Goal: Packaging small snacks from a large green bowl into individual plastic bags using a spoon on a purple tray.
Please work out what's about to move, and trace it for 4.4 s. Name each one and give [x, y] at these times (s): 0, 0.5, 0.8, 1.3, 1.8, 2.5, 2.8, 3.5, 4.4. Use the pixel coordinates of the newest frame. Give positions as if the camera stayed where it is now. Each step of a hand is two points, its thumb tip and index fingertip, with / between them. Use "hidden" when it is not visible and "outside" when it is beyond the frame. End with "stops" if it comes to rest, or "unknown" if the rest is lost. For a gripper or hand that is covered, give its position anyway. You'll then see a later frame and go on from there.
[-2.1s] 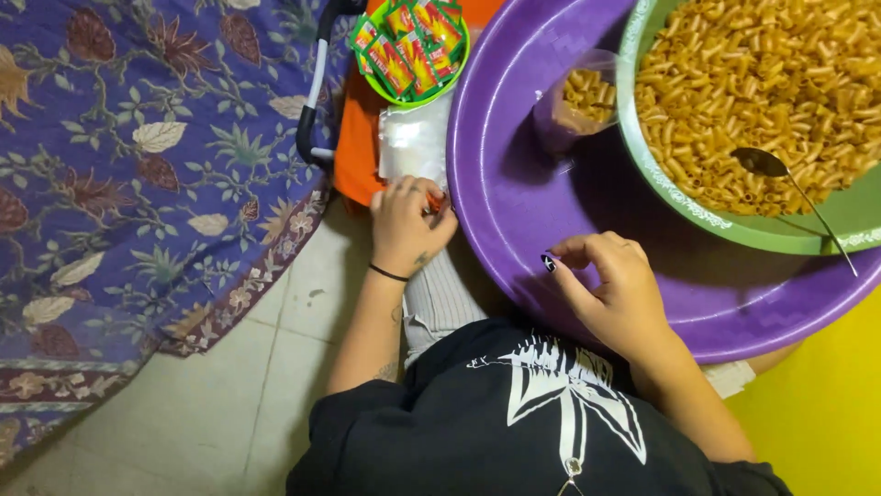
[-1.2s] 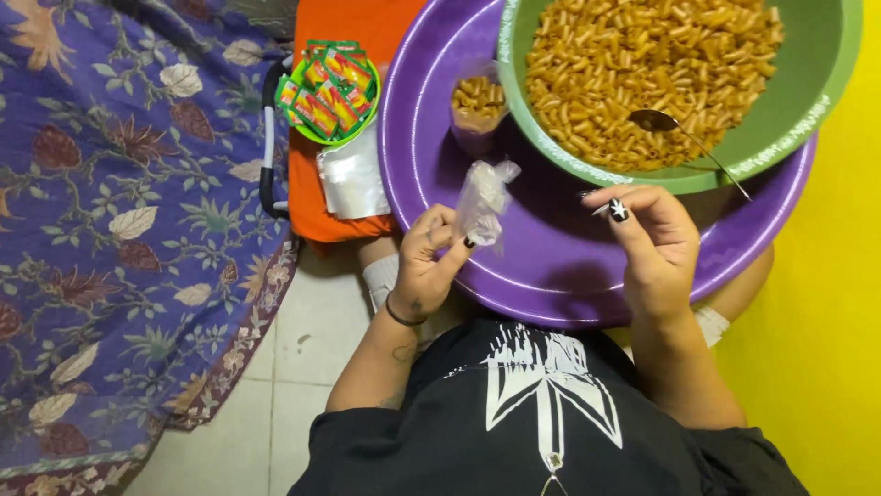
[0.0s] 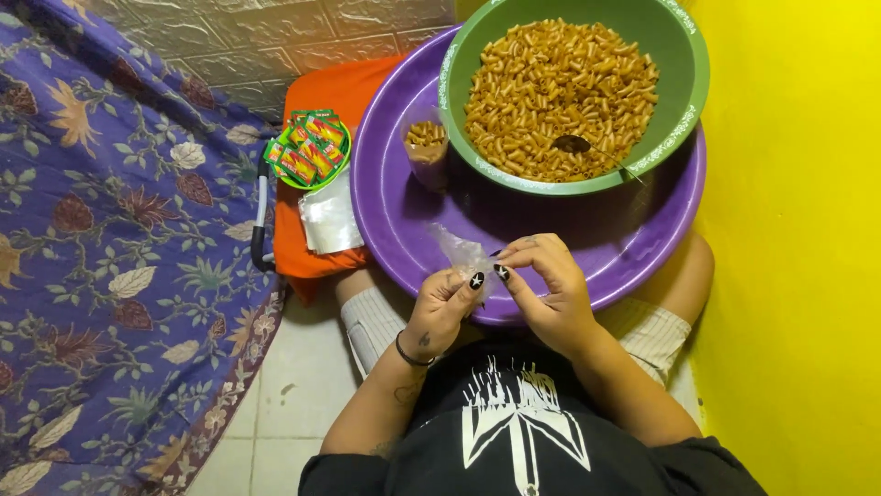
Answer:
small clear plastic bag: [465, 256] [473, 263] [484, 274] [493, 271] [497, 272] [493, 249] [496, 255] [512, 260] [505, 246]
left hand: [483, 280]/[467, 318] [470, 267]/[456, 289] [485, 279]/[467, 268] [477, 283]/[466, 281] [503, 297]/[468, 283] [474, 275]/[471, 280] [483, 283]/[488, 287] [497, 273]/[481, 252] [455, 251]/[448, 239]
right hand: [499, 269]/[499, 267] [511, 262]/[511, 264] [480, 286]/[479, 265] [514, 252]/[514, 253] [493, 300]/[514, 254] [524, 263]/[501, 266] [522, 254]/[514, 250] [515, 270]/[515, 248] [527, 260]/[511, 231]

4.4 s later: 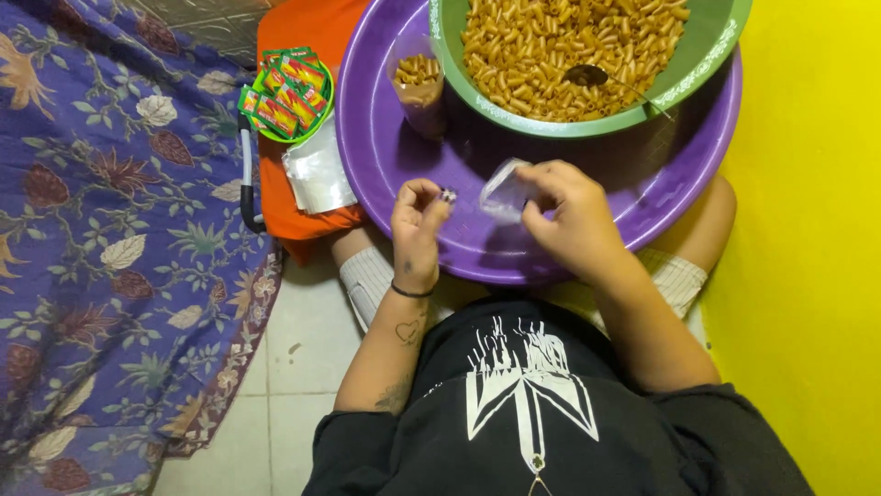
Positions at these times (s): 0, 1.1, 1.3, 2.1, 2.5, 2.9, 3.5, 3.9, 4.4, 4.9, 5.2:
small clear plastic bag: [505, 193] [501, 196] [493, 196] [494, 199] [470, 211] [474, 211] [480, 213] [477, 212] [479, 204] [474, 218] [471, 215]
metal spoon: [626, 91] [626, 91] [628, 70] [603, 100] [660, 59] [635, 77] [595, 115] [535, 192] [544, 182] [541, 183] [676, 51]
left hand: [451, 201]/[443, 187] [473, 203]/[491, 193] [469, 207]/[490, 194] [471, 207]/[488, 195] [467, 210]/[475, 190] [461, 209]/[476, 196] [467, 210]/[481, 198] [466, 202]/[477, 204] [464, 202]/[482, 199] [458, 198]/[476, 198] [454, 198]/[475, 192]
right hand: [531, 208]/[512, 175] [652, 145]/[662, 108] [669, 86]/[658, 78] [688, 117]/[684, 108] [713, 71]/[703, 61] [686, 66]/[688, 62] [648, 135]/[645, 123] [571, 214]/[544, 224] [553, 209]/[535, 215] [585, 213]/[571, 207] [701, 66]/[693, 56]

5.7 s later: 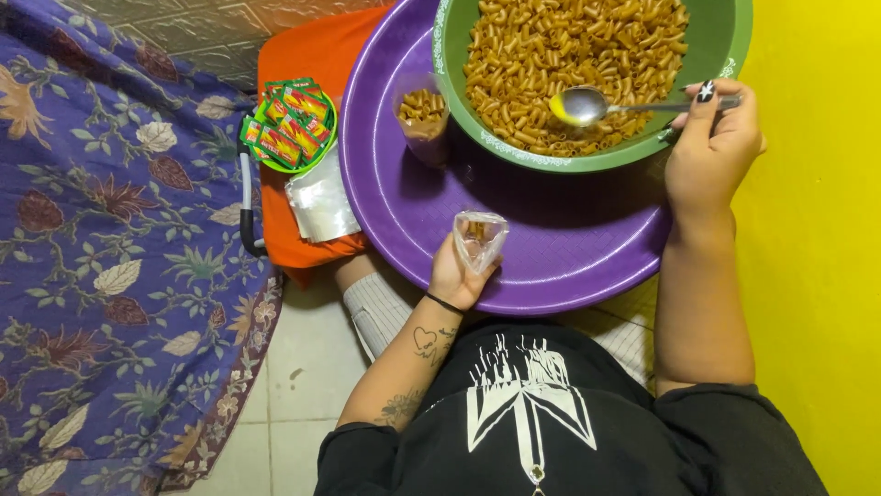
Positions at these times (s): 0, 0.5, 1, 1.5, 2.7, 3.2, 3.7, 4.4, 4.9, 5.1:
small clear plastic bag: [479, 238] [483, 231] [482, 227] [480, 230] [480, 230] [483, 213] [493, 227] stops
metal spoon: [640, 107] [633, 111] [591, 157] [610, 111] [579, 176] [519, 226] [531, 238] [646, 110] [632, 122] [624, 124]
left hand: [460, 221]/[480, 218] [464, 215]/[477, 208] [464, 215]/[483, 210] [463, 212]/[479, 209] [463, 211]/[482, 206] [467, 207]/[489, 204] [470, 203]/[492, 204] [470, 215]/[494, 203] stops
right hand: [703, 92]/[704, 85] [690, 90]/[685, 83] [652, 145]/[652, 136] [651, 103]/[649, 90] [633, 182]/[624, 178] [532, 244]/[525, 238] [547, 258]/[543, 254] [705, 113]/[695, 97] [694, 98]/[684, 94] [673, 106]/[666, 102]

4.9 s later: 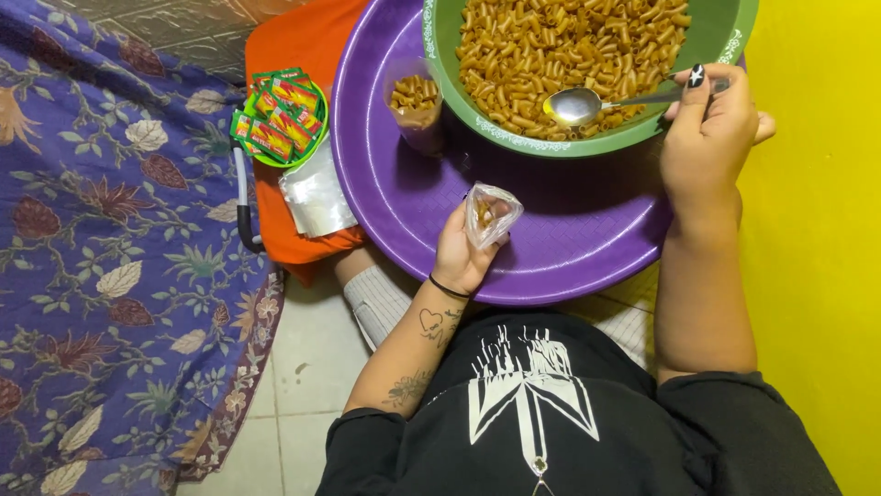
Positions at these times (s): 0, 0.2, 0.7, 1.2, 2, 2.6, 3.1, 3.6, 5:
metal spoon: [633, 101] [625, 103] [617, 118] [537, 207] [523, 217] [644, 82] [622, 89] [609, 121] [606, 117]
right hand: [699, 73]/[688, 69] [677, 83]/[669, 78] [686, 93]/[679, 92] [567, 211]/[551, 206] [533, 226]/[525, 221] [699, 75]/[691, 55] [677, 73]/[671, 61] [677, 101]/[671, 97] [678, 96]/[670, 94]

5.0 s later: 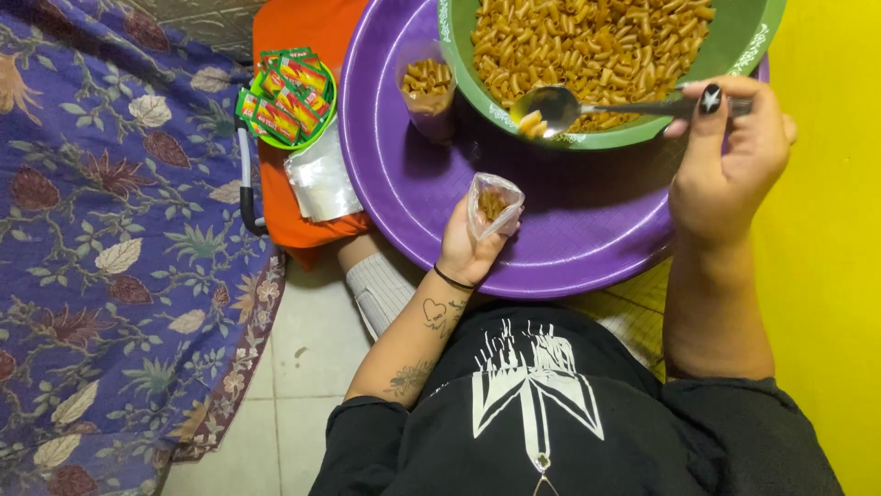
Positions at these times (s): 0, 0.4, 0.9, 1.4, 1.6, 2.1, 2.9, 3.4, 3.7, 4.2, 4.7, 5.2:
metal spoon: [626, 107] [649, 77] [621, 86] [616, 94] [619, 98] [581, 160] [536, 216] [543, 215] [538, 209] [545, 206] [543, 214] [535, 223]
right hand: [703, 88]/[695, 85] [718, 65]/[701, 50] [682, 67]/[683, 59] [676, 70]/[680, 65] [690, 74]/[685, 72] [640, 177]/[630, 162] [548, 225]/[545, 225] [558, 223]/[557, 223] [551, 220]/[548, 220] [561, 216]/[560, 216] [561, 217]/[562, 220] [551, 231]/[550, 233]

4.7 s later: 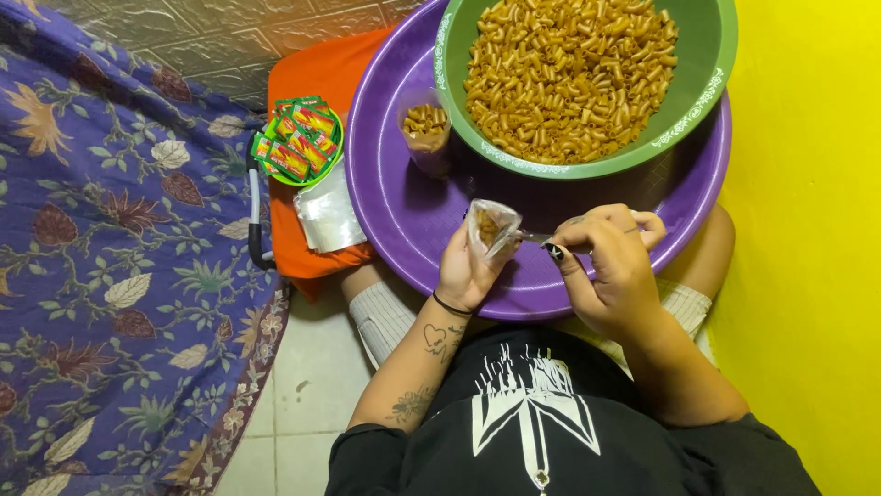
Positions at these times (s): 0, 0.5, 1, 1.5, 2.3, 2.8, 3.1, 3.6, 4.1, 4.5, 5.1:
metal spoon: [534, 237] [528, 245] [577, 199] [611, 125] [591, 155] [599, 121] [618, 119] [572, 184] [527, 227] [533, 233] [533, 223]
right hand: [551, 240]/[552, 243] [542, 252]/[542, 255] [608, 205]/[608, 207] [658, 109]/[656, 96] [656, 138]/[652, 134] [648, 98]/[644, 88] [673, 93]/[672, 88] [613, 185]/[606, 186] [535, 234]/[538, 234] [545, 234]/[544, 238] [548, 228]/[541, 228]

